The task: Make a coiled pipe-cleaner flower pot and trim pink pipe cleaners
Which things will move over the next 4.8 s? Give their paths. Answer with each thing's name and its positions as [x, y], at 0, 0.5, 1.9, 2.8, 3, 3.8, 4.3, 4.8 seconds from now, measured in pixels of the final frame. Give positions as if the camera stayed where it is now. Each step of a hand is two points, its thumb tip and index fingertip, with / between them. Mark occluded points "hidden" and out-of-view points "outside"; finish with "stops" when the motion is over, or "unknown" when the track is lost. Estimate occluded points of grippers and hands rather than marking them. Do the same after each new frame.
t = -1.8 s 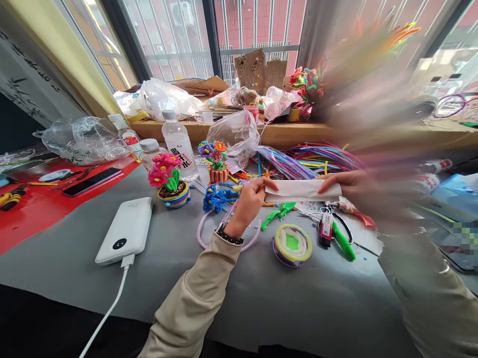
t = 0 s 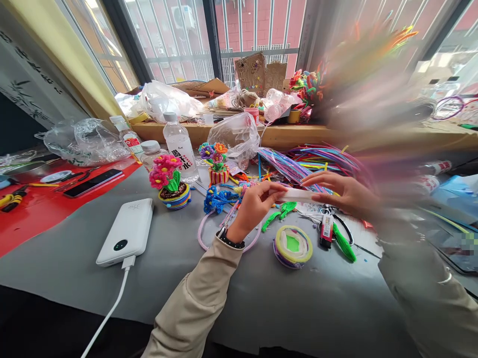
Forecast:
white paper tissue: [300, 196] [297, 207] [295, 208] [290, 233] [292, 238] [311, 255] [315, 249] [288, 253]
left hand: [285, 193]/[287, 190] [295, 214]/[296, 201] [298, 210]/[300, 205] [287, 251]/[287, 253] [286, 251]/[285, 254] [288, 255]/[285, 259] [288, 247]/[282, 251] [279, 241]/[287, 247]
right hand: [311, 197]/[304, 189] [299, 210]/[301, 213] [299, 211]/[303, 212] [298, 231]/[297, 239] [296, 229]/[294, 235] [296, 231]/[291, 229] [302, 236]/[294, 242] [294, 238]/[292, 239]

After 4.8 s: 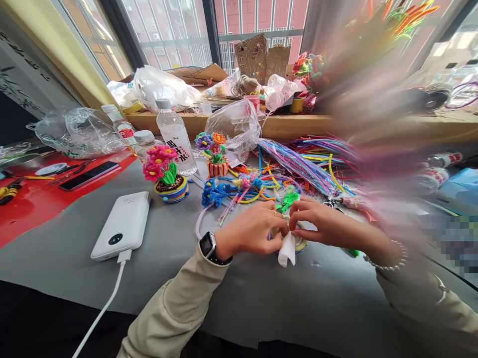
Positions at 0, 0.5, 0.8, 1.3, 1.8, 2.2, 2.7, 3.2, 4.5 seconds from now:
white paper tissue: [288, 248] [280, 246] [284, 241] [294, 235] [289, 231] [288, 229] [286, 230] [289, 228] [294, 238]
left hand: [279, 236]/[287, 241] [278, 234]/[287, 242] [297, 249]/[286, 246] [289, 229]/[294, 235] [284, 232]/[291, 223] [279, 224]/[289, 214] [278, 224]/[286, 213] [289, 219]/[287, 204] [296, 259]/[291, 246]
right hand: [295, 233]/[293, 233] [294, 236]/[297, 239] [294, 238]/[297, 243] [299, 238]/[300, 244] [295, 237]/[294, 240] [292, 242]/[293, 242] [287, 240]/[289, 243] [297, 220]/[285, 218] [292, 227]/[292, 227]

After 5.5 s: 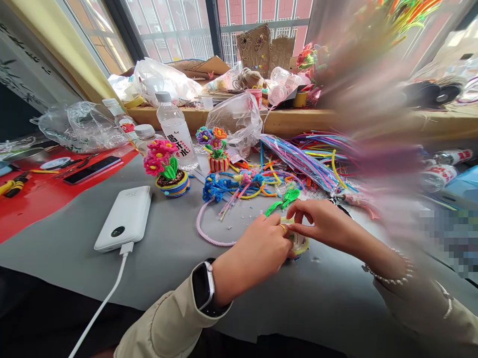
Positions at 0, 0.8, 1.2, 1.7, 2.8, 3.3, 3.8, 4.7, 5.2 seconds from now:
white paper tissue: [291, 234] [293, 237] [290, 242] [288, 245] [289, 249] [293, 248] [292, 250] [293, 251] [291, 253]
striped coiled pipe-cleaner pot with yellow rim: [294, 242] [291, 245] [289, 249] stops
left hand: [293, 254]/[286, 253] [286, 249]/[285, 251] [280, 256]/[282, 255] [280, 258]/[283, 255] [294, 268]/[287, 249] [288, 247]/[289, 251] [288, 254]/[287, 250] [286, 256]/[283, 259] [292, 269]/[288, 252]
right hand: [291, 226]/[289, 221] [287, 224]/[289, 225] [294, 236]/[282, 237] [290, 238]/[286, 242] [301, 248]/[292, 254] [293, 236]/[290, 242] [292, 241]/[292, 244] [292, 245]/[290, 252] [301, 247]/[291, 254]

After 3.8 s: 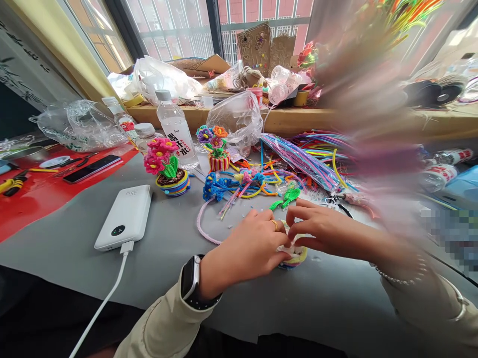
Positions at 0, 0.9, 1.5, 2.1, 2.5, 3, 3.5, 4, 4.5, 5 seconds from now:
white paper tissue: [293, 249] [294, 250] [291, 252] [291, 253] [290, 257] [283, 254] [274, 244] [273, 246] [276, 244] [277, 237]
striped coiled pipe-cleaner pot with yellow rim: [291, 250] [291, 249] [290, 250] [290, 252] [290, 257] [282, 254] [271, 245] [271, 247] [274, 246] [275, 243]
left hand: [289, 253]/[287, 249] [286, 255]/[284, 258] [292, 268]/[289, 251] [295, 271]/[288, 250] [294, 273]/[287, 250] [282, 271]/[278, 248] [271, 262]/[268, 246] [273, 269]/[268, 251] [277, 264]/[273, 252] [283, 252]/[274, 245]
right hand: [292, 240]/[293, 243] [293, 244]/[291, 251] [301, 246]/[291, 253] [303, 260]/[294, 257] [301, 274]/[292, 263] [290, 246]/[283, 246] [297, 236]/[295, 233] [317, 197]/[317, 202] [301, 213]/[295, 213] [302, 209]/[297, 212]

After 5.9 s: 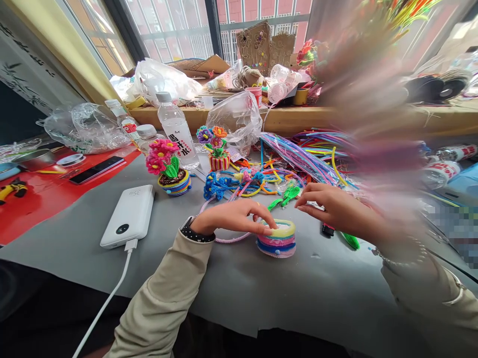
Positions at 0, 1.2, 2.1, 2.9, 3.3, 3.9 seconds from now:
white paper tissue: [280, 226] [289, 243] [285, 240] stops
striped coiled pipe-cleaner pot with yellow rim: [276, 239] [287, 246] [285, 244] stops
left hand: [273, 234]/[276, 234] [280, 245]/[285, 248] [270, 238]/[280, 242] [271, 239]/[271, 242] [269, 237]/[271, 241] [268, 236]/[273, 239]
right hand: [301, 208]/[297, 210] [299, 246]/[290, 251] [296, 246]/[288, 250] [288, 243]/[282, 247] [288, 240]/[282, 245] [289, 239]/[280, 243]

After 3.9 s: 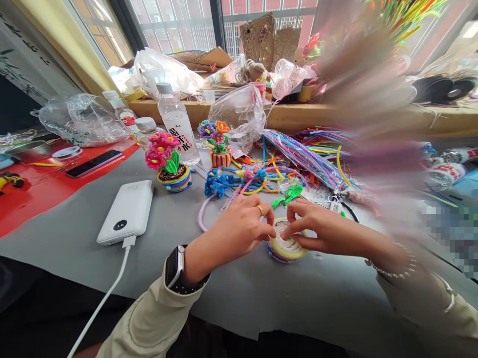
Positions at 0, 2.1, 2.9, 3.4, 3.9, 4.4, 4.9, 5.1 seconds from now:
left hand: [271, 235]/[275, 239] [275, 241]/[286, 246] [290, 218]/[300, 219] [290, 163]/[272, 140] [279, 161]/[278, 162] [279, 160]/[279, 162] [260, 171]/[281, 168] [266, 168]/[282, 167]

